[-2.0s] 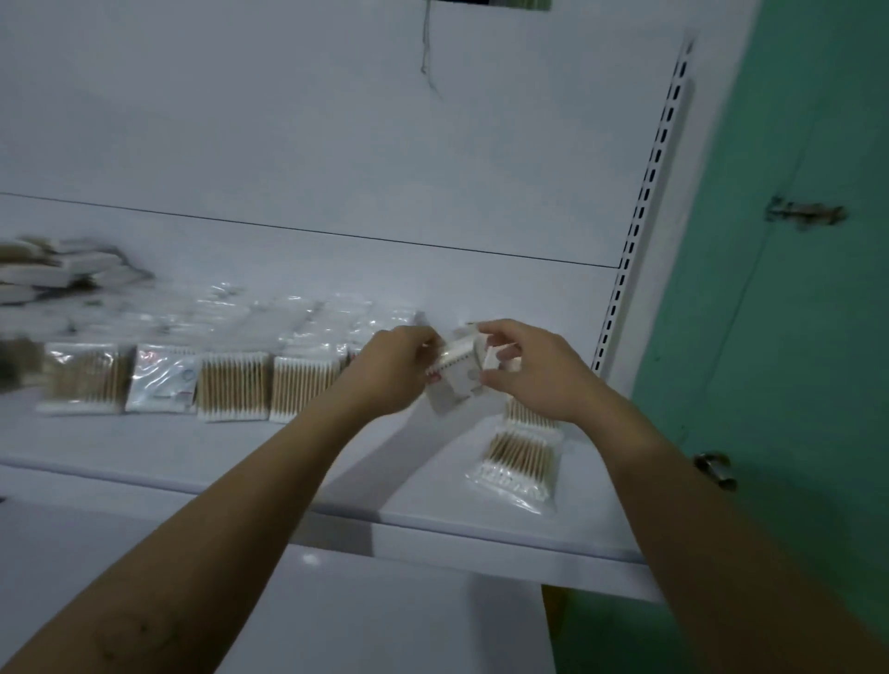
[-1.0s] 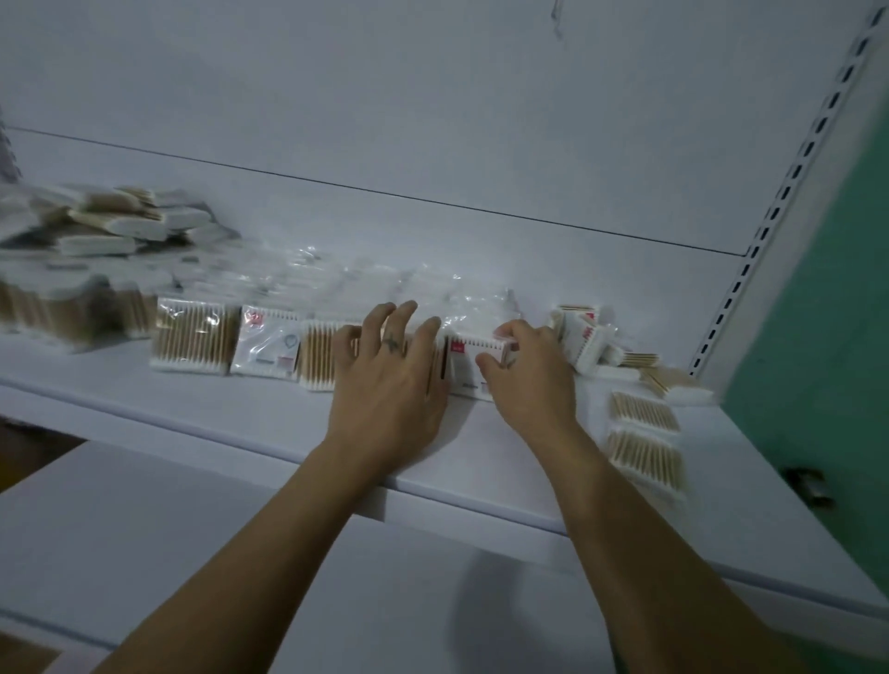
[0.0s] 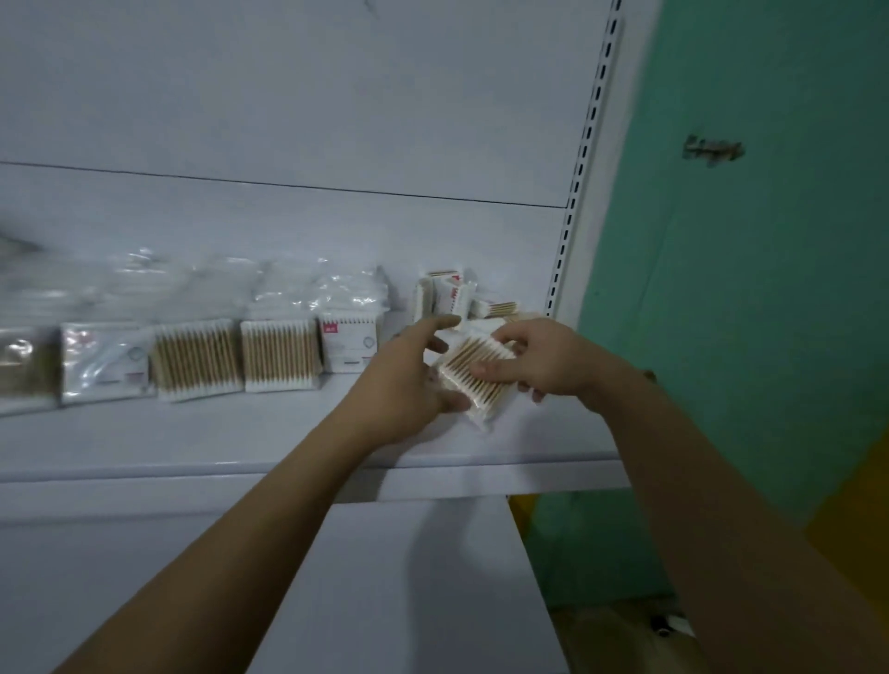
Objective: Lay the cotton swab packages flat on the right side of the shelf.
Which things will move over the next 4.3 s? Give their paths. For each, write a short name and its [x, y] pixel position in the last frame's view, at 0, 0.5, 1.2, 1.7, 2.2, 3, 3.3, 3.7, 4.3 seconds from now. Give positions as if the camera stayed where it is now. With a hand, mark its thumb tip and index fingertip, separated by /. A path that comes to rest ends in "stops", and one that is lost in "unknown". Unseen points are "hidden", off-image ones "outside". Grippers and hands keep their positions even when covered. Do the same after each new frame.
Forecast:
clear cotton swab package: [475, 372] [349, 324] [319, 347] [352, 325] [386, 302] stops
cotton swab package with red logo: [422, 299] [422, 299] [422, 299] [422, 299] [441, 287] [428, 237] [423, 235] [406, 257] [394, 179]
left hand: [472, 400]/[460, 316] [336, 323]/[333, 286] [302, 389]/[307, 334] [384, 357]/[383, 310] [427, 280]/[415, 260] [404, 244]/[411, 231] [426, 260]/[417, 225] [391, 274]/[365, 258] [389, 191]/[361, 194]
right hand: [467, 366]/[480, 357] [352, 344]/[366, 291] [332, 350]/[347, 291] [433, 327]/[448, 288] [452, 282]/[440, 265] [420, 198]/[437, 230] [418, 223]/[421, 221] [411, 251]/[406, 237] [402, 191]/[405, 177]

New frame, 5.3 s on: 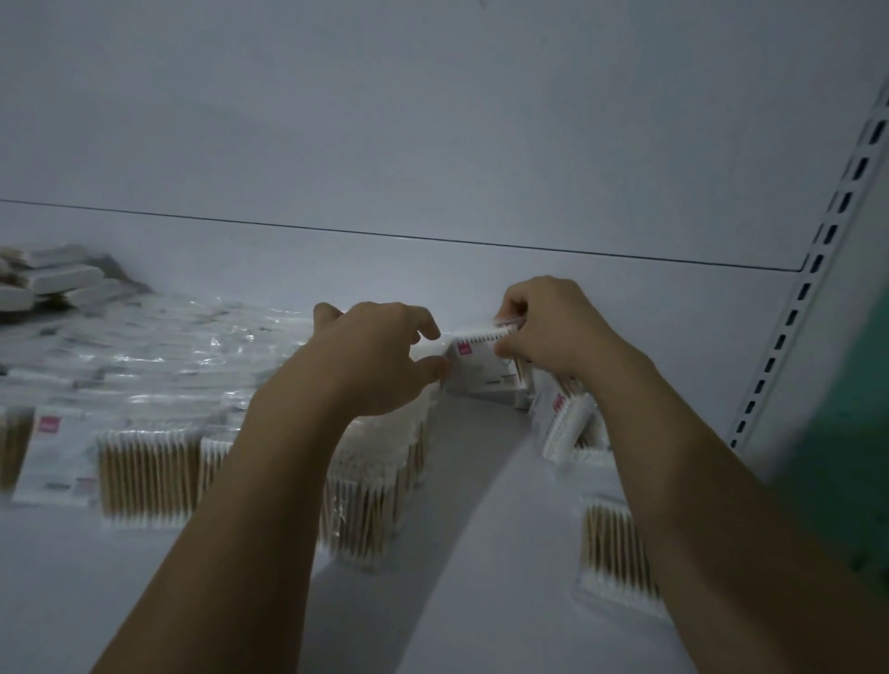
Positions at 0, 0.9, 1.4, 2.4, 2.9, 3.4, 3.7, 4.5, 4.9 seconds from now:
cotton swab package with red logo: [483, 361] [478, 375] [481, 379] [481, 378] [481, 378] [481, 378] hidden hidden hidden
cotton swab package with red logo: hidden hidden hidden [586, 347] [487, 290] [497, 319] [490, 381] [470, 398] [494, 417]
left hand: [455, 348]/[439, 319] [464, 353]/[452, 331] [461, 348]/[456, 329] [481, 348]/[478, 328] [479, 312]/[474, 288] [455, 296]/[440, 279] [457, 343]/[445, 327] [468, 362]/[461, 339] [511, 385]/[512, 350]
right hand: [499, 352]/[502, 329] [510, 346]/[511, 344] [518, 347]/[518, 346] [601, 335]/[597, 316] [488, 305]/[477, 262] [512, 317]/[504, 281] [497, 369]/[488, 343] [482, 367]/[481, 351] [538, 416]/[550, 379]

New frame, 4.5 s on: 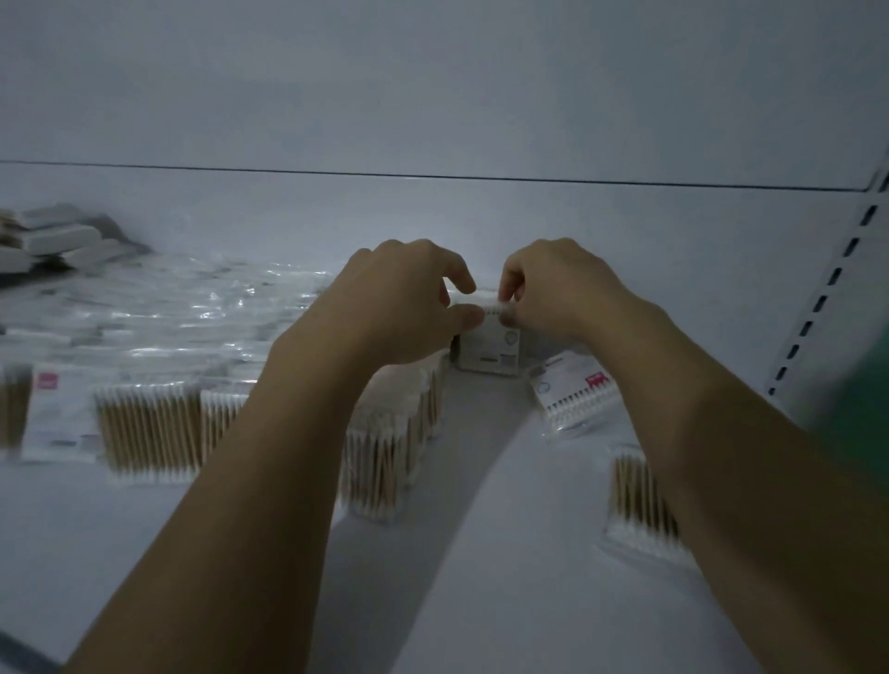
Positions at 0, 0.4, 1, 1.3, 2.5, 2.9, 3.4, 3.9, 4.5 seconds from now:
cotton swab package with red logo: [488, 341] [517, 354] [517, 354] [517, 354] hidden hidden hidden hidden hidden
cotton swab package with red logo: [574, 389] [574, 389] [595, 323] [568, 241] [480, 350] [502, 367] stops
cotton swab package with red logo: [667, 363] [667, 363] [667, 363] [667, 363] hidden hidden [613, 377] [603, 302] [565, 273]
left hand: [485, 307]/[476, 284] [532, 329]/[533, 292] [556, 328]/[529, 284] [595, 287]/[548, 261] [490, 287]/[468, 275] [515, 310]/[497, 284] [635, 393]/[603, 351] [649, 353]/[595, 279] [559, 281]/[542, 252]
right hand: [499, 317]/[498, 299] [562, 364]/[574, 325] [589, 301]/[628, 352] [600, 215]/[574, 274] [508, 318]/[499, 307] [506, 294]/[508, 261] [602, 386]/[635, 360] [641, 255]/[607, 302] [567, 293]/[591, 234]

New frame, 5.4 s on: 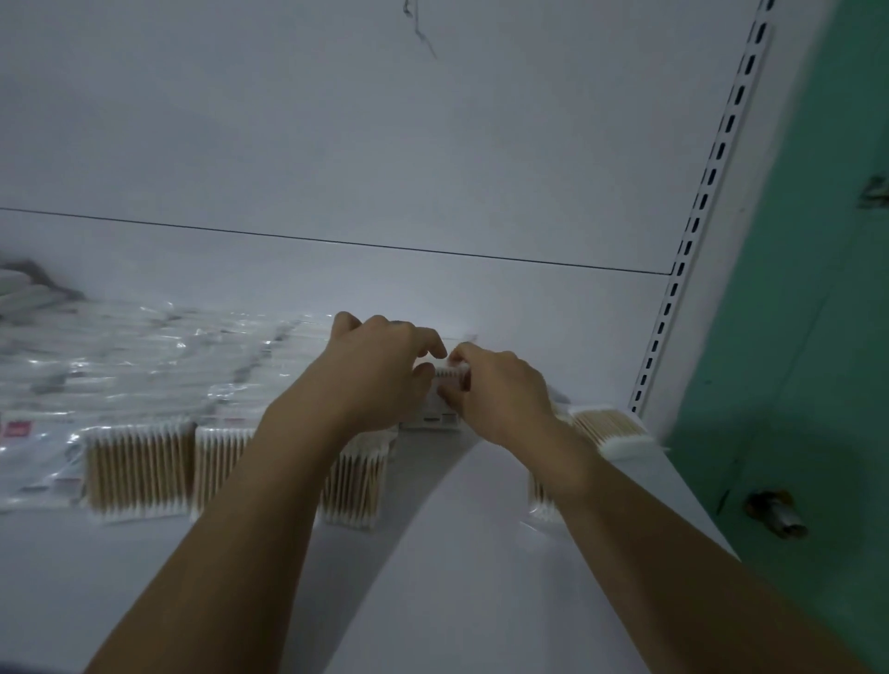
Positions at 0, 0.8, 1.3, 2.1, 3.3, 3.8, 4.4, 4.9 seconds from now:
cotton swab package with red logo: [439, 393] [443, 411] [443, 411] [443, 411] hidden hidden hidden hidden
cotton swab package with red logo: hidden [511, 425] [485, 341] [458, 374] hidden [430, 432] hidden hidden
cotton swab package with red logo: [613, 431] [613, 431] [613, 431] hidden [558, 423] [482, 354] [449, 418] [454, 419]
left hand: [432, 351]/[448, 336] [502, 366]/[504, 353] [462, 336]/[453, 283] [410, 346]/[415, 334] [513, 439]/[522, 400] [470, 364]/[460, 317] [431, 374]/[434, 346] [434, 412]/[453, 396]
right hand: [440, 382]/[449, 353] [494, 447]/[525, 416] [515, 319]/[489, 323] [462, 354]/[455, 329] [555, 429]/[566, 397] [488, 320]/[483, 314] [442, 411]/[447, 384] [438, 412]/[446, 354]

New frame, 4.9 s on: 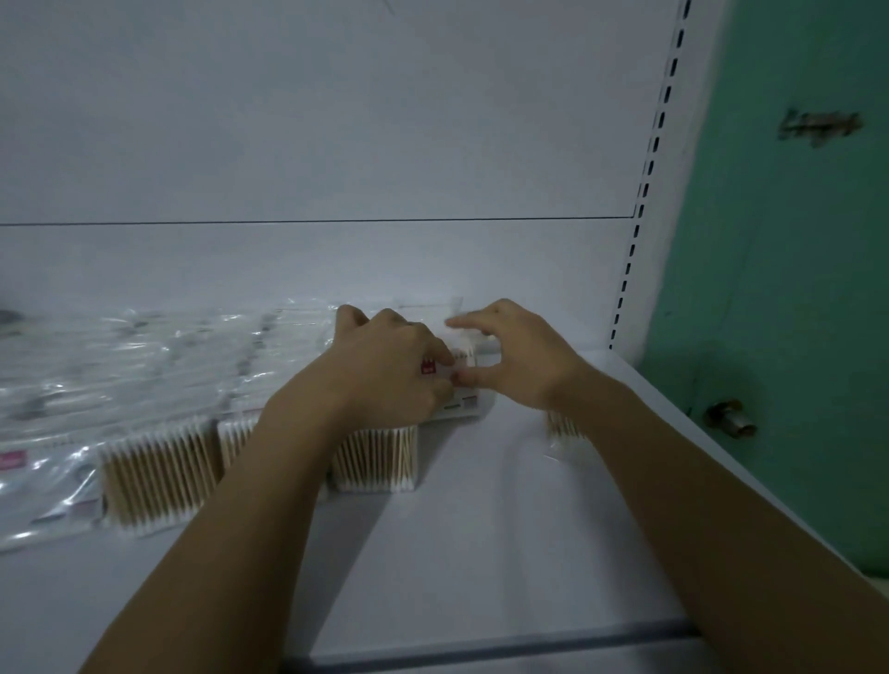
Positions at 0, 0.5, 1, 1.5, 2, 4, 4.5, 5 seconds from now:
cotton swab package with red logo: [564, 428] [556, 401] [474, 377] [454, 387] [424, 388] stops
left hand: [451, 371]/[461, 355] [525, 377]/[522, 330] [443, 324]/[454, 273] [449, 337]/[455, 313] [617, 413]/[607, 370] unknown
right hand: [448, 373]/[444, 318] [566, 427]/[543, 395] [473, 354]/[460, 335] [436, 376]/[438, 327] [591, 426]/[583, 365] unknown

